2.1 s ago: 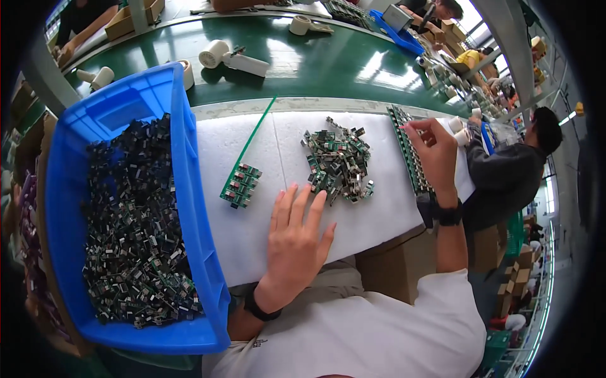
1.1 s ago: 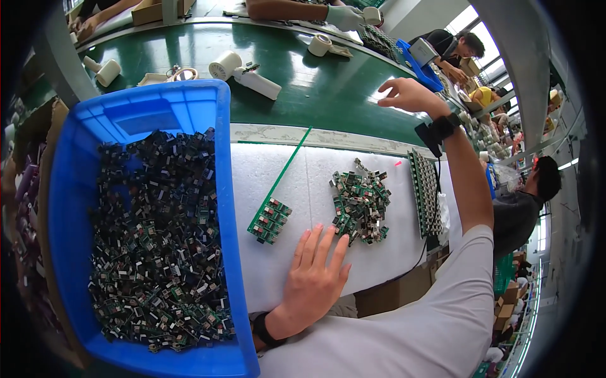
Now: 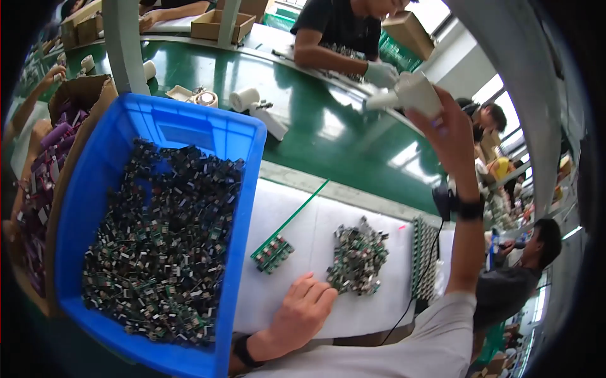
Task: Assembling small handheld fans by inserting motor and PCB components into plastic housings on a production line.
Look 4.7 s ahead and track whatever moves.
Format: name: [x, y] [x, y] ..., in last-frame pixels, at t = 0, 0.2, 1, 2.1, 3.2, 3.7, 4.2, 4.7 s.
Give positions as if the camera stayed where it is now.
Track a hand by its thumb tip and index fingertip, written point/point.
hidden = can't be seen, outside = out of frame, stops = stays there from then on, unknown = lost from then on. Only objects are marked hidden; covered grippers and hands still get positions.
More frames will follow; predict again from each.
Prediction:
white handheld fan housing: [411, 95] [455, 235] [382, 299] [386, 298] [381, 302] [381, 302] [377, 304] [376, 309]
small green circuit board: hidden hidden [351, 305] [379, 307] [384, 299] [386, 298] [386, 302] [388, 309]
left hand: [332, 302]/[338, 291] [327, 308]/[331, 299] [344, 310]/[357, 302] [377, 318]/[386, 307] [380, 304]/[388, 293] [380, 301]/[390, 290] [377, 306]/[387, 296] [379, 311]/[391, 302]
right hand: [414, 116]/[425, 88] [471, 244]/[465, 213] [410, 293]/[413, 285] [389, 308]/[391, 299] [390, 303]/[392, 297] [391, 302]/[392, 297] [389, 306]/[391, 302] [390, 311]/[394, 307]

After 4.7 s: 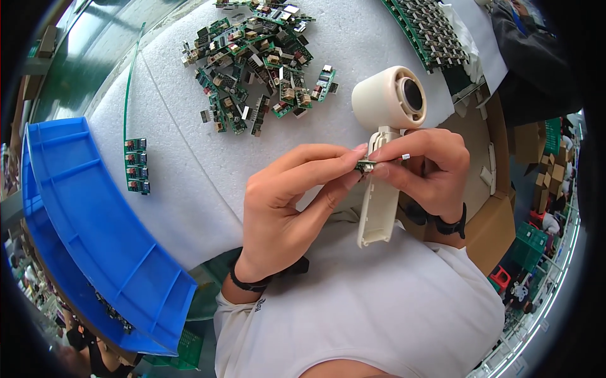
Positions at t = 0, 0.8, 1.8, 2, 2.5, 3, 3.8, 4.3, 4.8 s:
white handheld fan housing: [385, 128] [404, 100] [385, 101] [384, 103] [411, 110] [463, 120] hidden hidden hidden
small green circuit board: [365, 166] [371, 154] [359, 149] [356, 148] [368, 152] [391, 147] [429, 209] [434, 234] [439, 269]
left hand: [339, 181]/[357, 151] [347, 172]/[368, 139] [337, 166]/[351, 129] [336, 166]/[351, 129] [344, 165]/[365, 136] [369, 158]/[386, 133] [386, 241]/[413, 208] outside outside
right hand: [377, 165]/[381, 155] [377, 158]/[381, 145] [384, 149]/[379, 135] [378, 157]/[370, 140] [382, 159]/[379, 145] [410, 154]/[412, 144] [431, 228]/[442, 213] [467, 303]/[536, 249] [419, 309]/[487, 240]

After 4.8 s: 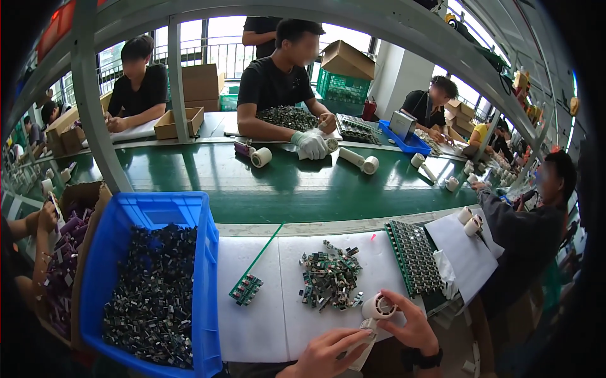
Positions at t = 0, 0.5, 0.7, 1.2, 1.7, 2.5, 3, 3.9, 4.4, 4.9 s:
white handheld fan housing: [374, 317] [382, 304] [376, 280] [381, 286] [375, 283] [338, 304] [289, 201] [272, 197] stops
green circuit board panel: [246, 288] [246, 288] [246, 288] [246, 288] [246, 288] [246, 288] [256, 289] [318, 294] [326, 265] [316, 276]
thin green circuit board edge strip: [258, 256] [258, 256] [258, 256] [258, 256] [258, 256] [258, 256] [260, 257] [345, 244] [331, 232] [342, 235]
small green circuit board: [375, 298] [374, 296] [365, 277] [371, 277] [366, 277] hidden hidden hidden hidden hidden
left hand: [364, 345]/[368, 333] [358, 330]/[367, 302] [363, 306]/[364, 284] [374, 303]/[373, 289] [366, 299]/[369, 286] [288, 327]/[282, 309] [245, 308]/[229, 287] [306, 305]/[293, 282] [311, 283]/[303, 264] [336, 286]/[321, 260]
right hand: [377, 325]/[383, 291] [378, 304]/[363, 306] [378, 281]/[360, 296] [383, 286]/[370, 299] [384, 285]/[366, 298] [351, 317]/[343, 304] [291, 203]/[306, 197] [303, 283]/[296, 282] [324, 268]/[316, 274] [344, 261]/[341, 254]

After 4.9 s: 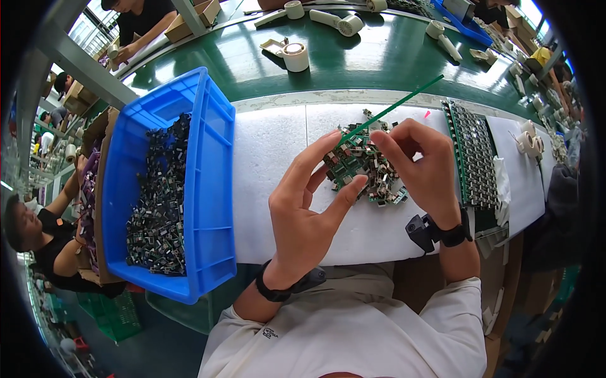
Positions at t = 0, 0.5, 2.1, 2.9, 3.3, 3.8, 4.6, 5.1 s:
white handheld fan housing: [286, 13] [286, 13] [286, 13] [286, 13] [286, 13] [215, 17] [303, 4] outside
thin green circuit board edge strip: [386, 112] hidden [195, 279] [195, 279] hidden hidden hidden hidden
left hand: [361, 183]/[337, 135] [350, 197]/[333, 148] [280, 346]/[261, 337] [225, 261]/[221, 249] [216, 222]/[211, 198] [215, 177]/[214, 156] [225, 202]/[221, 188] [246, 200]/[243, 185]
right hand: [377, 143]/[375, 131] [374, 165]/[360, 146] outside [127, 113]/[137, 99] [203, 16]/[209, 11] [208, 20]/[207, 9] [297, 15]/outside outside

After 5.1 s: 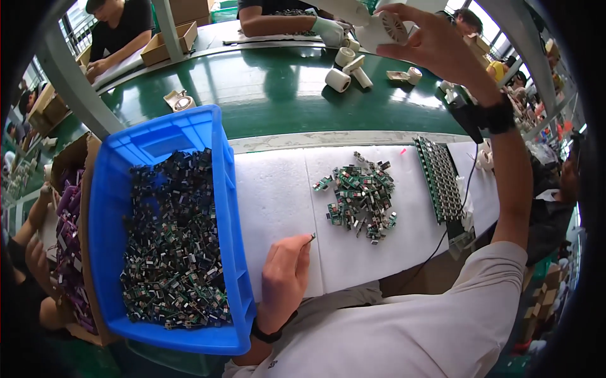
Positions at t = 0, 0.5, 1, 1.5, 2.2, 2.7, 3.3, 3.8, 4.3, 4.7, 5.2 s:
white handheld fan housing: [369, 23] [409, 251] [412, 243] [415, 247] [424, 240] [424, 230] [421, 228] [420, 234] [418, 235] stops
small green circuit board: [312, 237] [333, 245] [395, 253] [404, 261] [414, 270] [419, 262] [406, 229] [412, 241] [411, 244] [409, 239] [406, 238]
left hand: [307, 249]/[308, 236] [330, 254]/[334, 243] [384, 257]/[395, 249] [394, 270]/[409, 265] [401, 278]/[418, 269] [404, 270]/[420, 261] [401, 235]/[404, 222] [400, 244]/[411, 234] [401, 250]/[413, 237] [400, 246]/[411, 232] [397, 244]/[406, 230]
right hand: [383, 57]/[379, 17] [439, 247]/[422, 231] [420, 250]/[430, 236] [423, 249]/[445, 228] [416, 255]/[415, 244] [416, 237]/[417, 230] [413, 236]/[412, 230] [413, 246]/[415, 240] [412, 249]/[417, 242] [411, 250]/[414, 240] [409, 251]/[408, 241]

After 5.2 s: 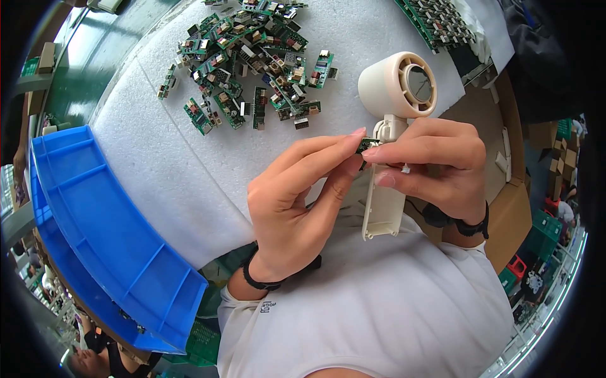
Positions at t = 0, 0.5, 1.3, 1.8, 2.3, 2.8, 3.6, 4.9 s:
white handheld fan housing: [393, 125] [396, 124] [403, 130] [362, 144] hidden hidden hidden hidden
small green circuit board: [367, 147] [369, 147] [381, 158] [358, 165] [164, 164] hidden hidden hidden
small green circuit board: hidden hidden hidden hidden hidden [100, 286] [84, 229] [273, 153]
left hand: [347, 168]/[358, 131] [349, 168]/[360, 130] [356, 173]/[373, 149] [332, 188]/[339, 169] [170, 249]/[101, 232] [130, 299]/[95, 297] [112, 252]/[80, 248] [283, 172]/[260, 133]
right hand: [387, 180]/[373, 159] [391, 173]/[381, 161] [395, 160]/[396, 152] [360, 184]/[359, 169] unknown

